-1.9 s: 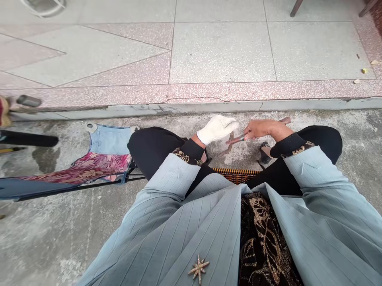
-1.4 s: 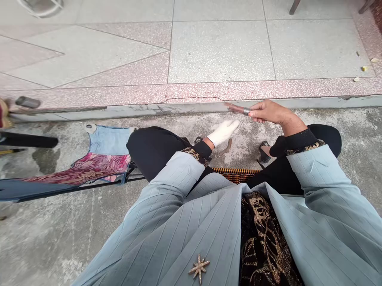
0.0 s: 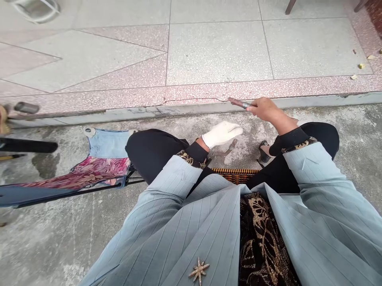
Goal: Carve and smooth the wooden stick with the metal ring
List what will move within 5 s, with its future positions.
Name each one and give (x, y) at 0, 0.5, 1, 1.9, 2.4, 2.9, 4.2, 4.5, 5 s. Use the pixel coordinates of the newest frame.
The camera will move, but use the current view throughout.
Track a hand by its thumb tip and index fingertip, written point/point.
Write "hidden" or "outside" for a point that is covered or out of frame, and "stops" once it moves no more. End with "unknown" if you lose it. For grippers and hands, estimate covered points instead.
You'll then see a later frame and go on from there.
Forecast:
wooden stick with metal ring: (257, 110) (253, 135) (263, 115) (253, 113) (263, 128) (255, 123) (254, 118) (255, 110) (252, 137)
left hand: (243, 129)/(235, 136) (234, 123)/(232, 126) (238, 127)/(232, 129) (238, 117)/(234, 129) (243, 130)/(236, 137) (242, 120)/(236, 131) (239, 114)/(232, 126) (244, 123)/(235, 132) (241, 124)/(233, 131)
right hand: (244, 109)/(252, 112) (248, 138)/(250, 136) (250, 116)/(257, 120) (244, 111)/(247, 118) (251, 138)/(257, 138) (248, 126)/(248, 129) (246, 120)/(247, 125) (244, 109)/(249, 114) (248, 143)/(253, 143)

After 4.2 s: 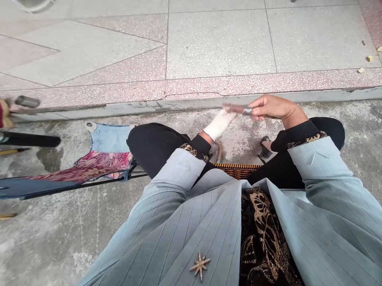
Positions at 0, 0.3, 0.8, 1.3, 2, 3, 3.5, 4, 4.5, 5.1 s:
wooden stick with metal ring: (256, 113) (257, 104) (253, 132) (254, 102) (257, 107) (251, 106) (255, 95) (258, 91) (261, 89) (269, 108)
small grey sanding pad: hidden hidden hidden hidden (240, 117) hidden hidden (236, 126) (234, 125) (234, 119)
left hand: (241, 108)/(233, 120) (246, 118)/(237, 127) (243, 118)/(234, 125) (247, 117)/(246, 124) (243, 114)/(242, 123) (234, 107)/(239, 110) (233, 107)/(235, 112) (241, 120)/(243, 119) (240, 115)/(240, 121) (236, 122)/(234, 122)
right hand: (248, 114)/(249, 119) (245, 103)/(250, 108) (250, 138)/(254, 138) (243, 99)/(247, 107) (251, 111)/(251, 116) (246, 102)/(244, 111) (250, 87)/(246, 96) (255, 79)/(249, 89) (258, 75)/(252, 86) (252, 110)/(257, 110)

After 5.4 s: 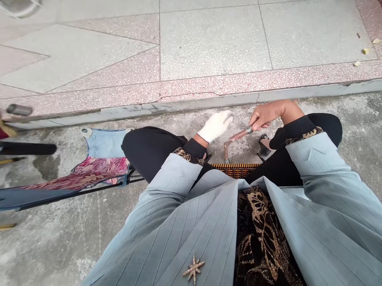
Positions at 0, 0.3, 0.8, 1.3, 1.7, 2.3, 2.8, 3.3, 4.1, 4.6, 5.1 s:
wooden stick with metal ring: (257, 126) (250, 105) (254, 108) (256, 124) (250, 107) (263, 113) (245, 55) (262, 91) (264, 62) (261, 94) (262, 79)
small grey sanding pad: (230, 116) (235, 118) (236, 119) (237, 121) (238, 122) (230, 102) (222, 82) (229, 85) (241, 88) (236, 90) (242, 104)
left hand: (232, 118)/(233, 119) (237, 118)/(237, 123) (233, 117)/(232, 121) (240, 127)/(240, 129) (244, 123)/(242, 128) (235, 118)/(234, 122) (227, 84)/(228, 91) (231, 92)/(229, 98) (246, 91)/(244, 100) (239, 93)/(239, 100) (243, 104)/(241, 111)
right hand: (253, 132)/(256, 132) (241, 107)/(246, 113) (240, 113)/(240, 109) (249, 133)/(246, 132) (242, 110)/(242, 112) (246, 120)/(250, 118) (234, 55)/(239, 70) (246, 99)/(247, 101) (259, 61)/(261, 69) (257, 96)/(255, 100) (257, 80)/(258, 85)

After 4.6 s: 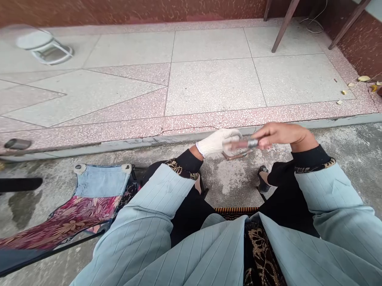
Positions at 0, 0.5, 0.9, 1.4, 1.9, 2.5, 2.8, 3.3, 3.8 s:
wooden stick with metal ring: (261, 142) (261, 122) (254, 158) (253, 130) (251, 159) (235, 133) (236, 153) (238, 131) (238, 158)
small grey sanding pad: (237, 134) (243, 146) hidden hidden hidden hidden hidden hidden hidden
left hand: (240, 138)/(240, 142) (244, 147)/(243, 151) (238, 144)/(239, 146) (236, 154)/(234, 157) (228, 150)/(229, 151) (217, 153)/(217, 153) (213, 150)/(214, 151) (225, 149)/(225, 154) (228, 154)/(228, 157)
right hand: (257, 146)/(255, 146) (256, 123)/(257, 127) (253, 160)/(255, 163) (247, 133)/(250, 136) (246, 167)/(248, 167) (228, 135)/(234, 138) (230, 157)/(234, 159) (229, 131)/(235, 136) (233, 164)/(232, 163)

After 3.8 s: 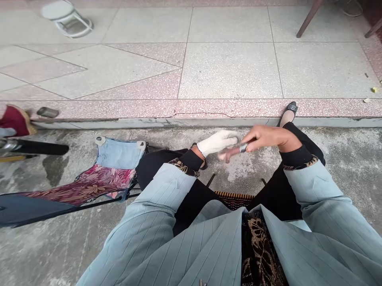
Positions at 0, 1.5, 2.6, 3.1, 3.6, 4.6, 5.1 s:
wooden stick with metal ring: (251, 145) (263, 132) (263, 139) (262, 120) (253, 147) (248, 151) (255, 127)
left hand: (240, 141)/(238, 144) (240, 146)/(238, 151) (237, 139)/(235, 142) (242, 145)/(240, 150) (232, 138)/(231, 141) (240, 145)/(236, 147) (243, 142)/(239, 148)
right hand: (246, 150)/(243, 151) (248, 137)/(253, 138) (249, 147)/(255, 148) (253, 118)/(259, 125) (241, 152)/(249, 153) (245, 153)/(247, 156) (245, 126)/(254, 132)

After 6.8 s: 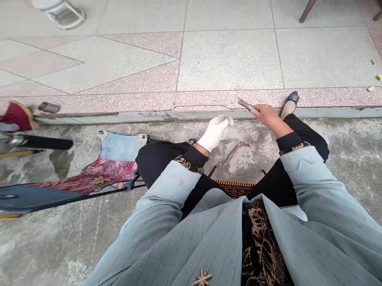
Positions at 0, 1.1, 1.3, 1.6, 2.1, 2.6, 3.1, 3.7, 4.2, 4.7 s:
wooden stick with metal ring: (259, 113) (258, 120) (265, 131) (253, 128) (252, 115) (253, 115) (253, 141) (258, 115) stops
small grey sanding pad: (227, 121) hidden hidden hidden (232, 126) (236, 128) (237, 130) (238, 133) (231, 126) (240, 137)
left hand: (231, 120)/(231, 124) (238, 134)/(237, 137) (237, 136)/(236, 139) (239, 131)/(238, 135) (233, 123)/(234, 124) (242, 128)/(238, 131) (233, 128)/(232, 130) (243, 133)/(240, 137) (238, 127)/(236, 132) (243, 140)/(242, 144)
right hand: (249, 111)/(252, 115) (246, 120)/(248, 122) (249, 137)/(252, 139) (247, 132)/(241, 134) (246, 112)/(244, 113) (244, 111)/(244, 115) (249, 145)/(251, 148) (248, 115)/(252, 119) (248, 123)/(249, 127) (246, 116)/(250, 120)

